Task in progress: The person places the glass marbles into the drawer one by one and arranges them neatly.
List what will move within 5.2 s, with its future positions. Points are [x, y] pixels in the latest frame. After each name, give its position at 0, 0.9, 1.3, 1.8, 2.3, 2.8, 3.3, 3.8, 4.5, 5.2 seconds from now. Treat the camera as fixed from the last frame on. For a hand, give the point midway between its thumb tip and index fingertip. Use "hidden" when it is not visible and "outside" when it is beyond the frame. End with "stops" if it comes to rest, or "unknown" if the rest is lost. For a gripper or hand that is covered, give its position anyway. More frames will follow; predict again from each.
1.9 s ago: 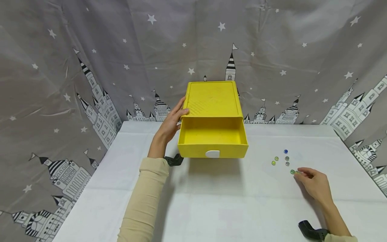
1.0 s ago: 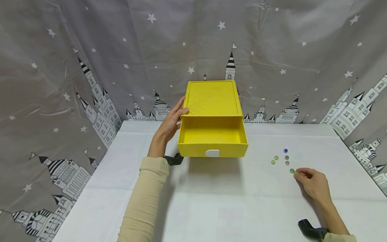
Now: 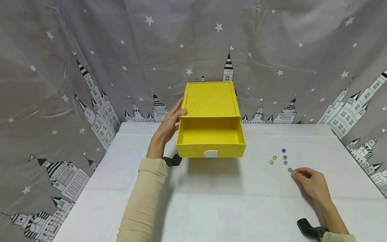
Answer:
dark green glass marble: hidden [298, 170] [298, 164] [298, 162] [287, 163] [275, 154] [263, 141] [245, 132] hidden hidden
right hand: [287, 172] [290, 170] [290, 165] [287, 163] [278, 163] [267, 155] [255, 143] [238, 134] [228, 132] [233, 135]

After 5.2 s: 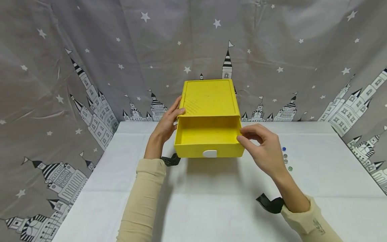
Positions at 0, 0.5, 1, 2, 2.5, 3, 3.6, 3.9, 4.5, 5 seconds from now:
right hand: [232, 135] [235, 139] [243, 142] [268, 156] [277, 160] [283, 161] [283, 164] [282, 166] [283, 169] [283, 170]

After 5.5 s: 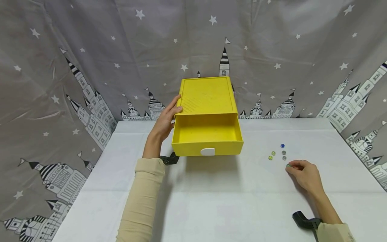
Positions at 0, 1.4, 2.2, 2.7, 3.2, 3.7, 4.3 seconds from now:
green glass marble: [288, 165] [288, 159] [280, 153] [276, 152] [257, 139] [232, 129] hidden
right hand: [281, 167] [279, 159] [271, 154] [266, 153] [249, 141] [224, 131] [225, 130]

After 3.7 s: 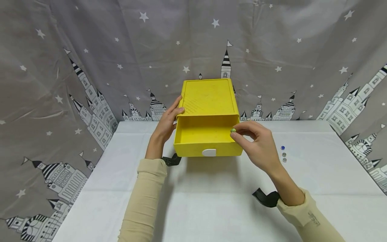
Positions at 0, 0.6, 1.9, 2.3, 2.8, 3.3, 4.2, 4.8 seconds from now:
right hand: [226, 132] [227, 131] [243, 138] [251, 144] [259, 149] [262, 151] [263, 155] [262, 160]

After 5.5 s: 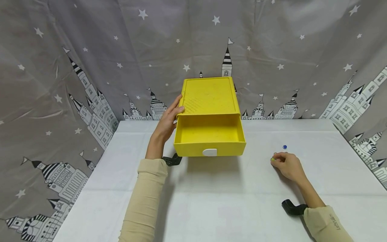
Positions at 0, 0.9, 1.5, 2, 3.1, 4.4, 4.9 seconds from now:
yellow-green glass marble: [273, 159] [272, 158] [273, 156] [273, 154] [274, 147] [256, 132] [241, 128]
right hand: [265, 161] [264, 160] [265, 157] [264, 153] [265, 147] [248, 134] [233, 130]

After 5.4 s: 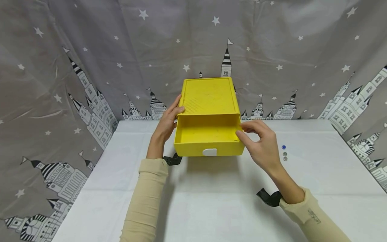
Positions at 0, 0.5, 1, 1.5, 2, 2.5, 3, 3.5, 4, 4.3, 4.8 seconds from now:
right hand: [231, 130] [234, 131] [239, 134] [252, 141] [273, 150] [284, 154] [287, 153] [281, 153] [277, 157] [277, 159] [277, 161]

